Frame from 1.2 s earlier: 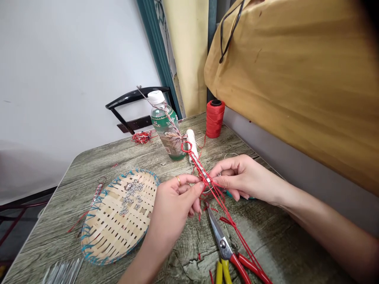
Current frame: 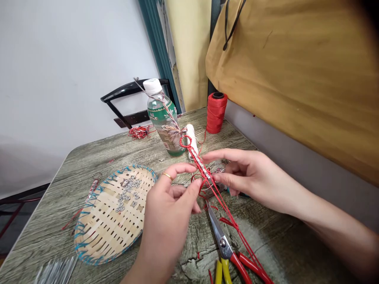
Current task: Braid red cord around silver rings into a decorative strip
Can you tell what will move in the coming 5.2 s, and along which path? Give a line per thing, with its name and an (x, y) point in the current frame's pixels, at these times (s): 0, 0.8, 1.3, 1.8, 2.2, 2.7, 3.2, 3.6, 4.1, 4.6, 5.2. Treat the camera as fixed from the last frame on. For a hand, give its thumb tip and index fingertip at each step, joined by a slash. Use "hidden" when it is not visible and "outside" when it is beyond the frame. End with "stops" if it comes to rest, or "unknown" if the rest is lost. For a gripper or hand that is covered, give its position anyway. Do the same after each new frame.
left hand: (201, 178)/(197, 170) (197, 176)/(198, 180) (194, 178)/(188, 172) (206, 181)/(206, 181) (203, 180)/(205, 179) (197, 184)/(196, 176) (196, 182)/(204, 180) (203, 183)/(208, 187) (222, 202)/(227, 221) (231, 211)/(238, 229) (208, 178)/(201, 178)
right hand: (214, 177)/(203, 161) (217, 164)/(220, 172) (222, 167)/(221, 161) (214, 178)/(213, 187) (216, 172)/(221, 185) (218, 178)/(210, 162) (225, 173)/(220, 177) (216, 179)/(216, 187) (217, 188)/(221, 199) (216, 195)/(227, 214) (230, 173)/(219, 163)

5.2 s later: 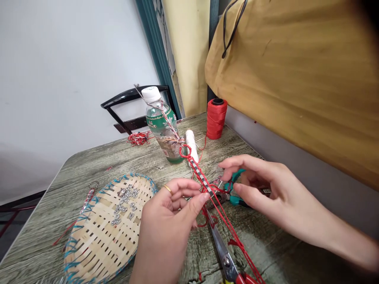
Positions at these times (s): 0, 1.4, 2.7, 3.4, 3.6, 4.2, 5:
left hand: (209, 191)/(202, 190) (200, 188)/(204, 194) (205, 195)/(204, 198) (212, 203)/(213, 202) (216, 200)/(219, 204) (220, 197)/(228, 201) (206, 211)/(202, 202)
right hand: (233, 185)/(220, 174) (217, 178)/(215, 186) (217, 182)/(223, 194) (222, 208)/(234, 226) (224, 215)/(235, 233) (239, 218)/(249, 237) (208, 199)/(208, 218)

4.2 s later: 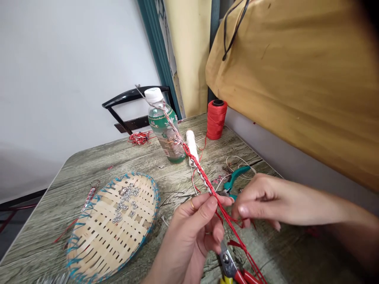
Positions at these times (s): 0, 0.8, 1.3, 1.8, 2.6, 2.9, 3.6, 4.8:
red cord braid with silver rings: (200, 173) (199, 174) (199, 172) (199, 173) (194, 174) (194, 179) (201, 185) (201, 192)
long doubled red cord: (255, 267) (255, 267) (255, 267) (255, 267) (255, 267) (255, 267) (255, 267) outside
left hand: (220, 194)/(227, 198) (206, 208)/(203, 200) (184, 157)/(195, 147) (191, 165)/(198, 148) (182, 164)/(188, 148) (211, 202)/(214, 230) (226, 210)/(235, 206) (245, 274)/(243, 262)
right hand: (238, 214)/(247, 233) (209, 196)/(209, 215) (210, 195)/(212, 219) (208, 193)/(210, 214) (206, 198)/(204, 213) (210, 200)/(211, 224) (250, 236)/(240, 235) outside

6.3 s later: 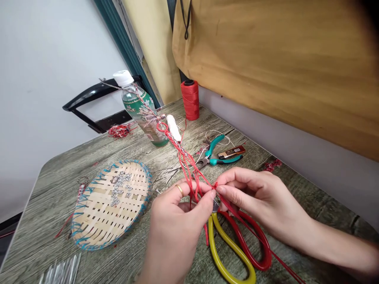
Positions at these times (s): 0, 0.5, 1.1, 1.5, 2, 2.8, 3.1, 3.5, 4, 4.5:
long doubled red cord: (264, 243) (281, 259) (288, 264) (284, 261) (283, 258) (284, 256) (282, 256) (217, 194) (212, 201) (208, 192)
left hand: (217, 192)/(218, 192) (213, 193)/(213, 194) (211, 196)/(207, 190) (205, 204)/(217, 195) (211, 210)/(216, 196) (206, 192)/(214, 195) (207, 199)/(211, 193) (206, 210)/(214, 194) (209, 214)/(212, 202) (204, 206)/(209, 197)
right hand: (219, 191)/(217, 198) (220, 195)/(218, 196) (222, 194)/(224, 201) (222, 198)/(225, 207) (225, 197)/(226, 206) (221, 195)/(223, 205) (224, 197)/(224, 204) (223, 197)/(221, 203) (215, 199)/(215, 206) (215, 196)/(216, 203)

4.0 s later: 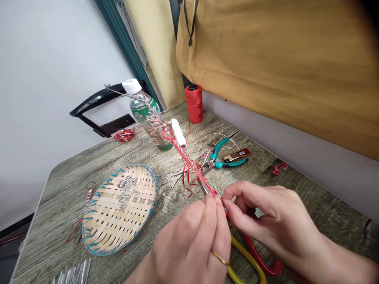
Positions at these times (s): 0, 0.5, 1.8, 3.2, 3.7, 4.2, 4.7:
red cord braid with silver rings: (182, 153) (183, 153) (179, 153) (168, 139) stops
scissors with red and yellow handles: (228, 219) (228, 219) (228, 219) (228, 219) (233, 227) (229, 223) (227, 214)
long doubled red cord: (224, 207) (219, 199) (288, 261) (317, 279) (319, 274) (304, 268) outside
left hand: (221, 220)/(223, 208) (216, 212)/(220, 203) (208, 181)/(208, 180) (213, 197)/(203, 206) (224, 228)/(219, 218) (214, 227)/(213, 219) (215, 219)/(213, 214)
right hand: (226, 205)/(226, 212) (226, 202)/(226, 209) (223, 201)/(219, 206) (266, 210)/(257, 212) (259, 199)/(254, 194) (241, 202)/(228, 183) (239, 207)/(220, 175)

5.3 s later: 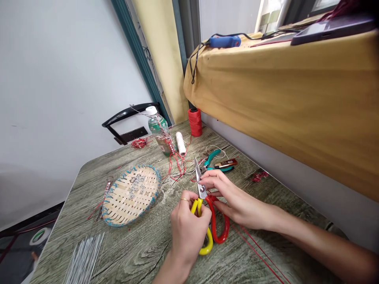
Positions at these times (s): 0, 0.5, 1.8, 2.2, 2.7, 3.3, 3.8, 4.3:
red cord braid with silver rings: (171, 146) (171, 146) (171, 146) (170, 145) (160, 153) (153, 149) (153, 171) hidden
scissors with red and yellow handles: (203, 192) (193, 188) (181, 206) stops
long doubled red cord: (258, 250) (255, 254) (204, 227) hidden hidden hidden hidden hidden
red and white twisted string: (163, 136) (163, 136) (163, 136) (163, 136) (163, 136) (162, 133) (168, 128) (176, 126)
left hand: (200, 206)/(198, 201) (193, 199)/(188, 195) (168, 174)/(172, 174) (160, 148)/(160, 147) (159, 136)/(161, 132) (159, 135)/(157, 130) (159, 131)/(164, 128) (162, 132)/(167, 128)
right hand: (219, 202)/(199, 187) (222, 218)/(216, 204) (180, 152)/(180, 149) (172, 150)/(172, 147) (167, 150)/(173, 158) (154, 129)/(155, 132) (160, 122)/(161, 124) (173, 115)/(171, 115)

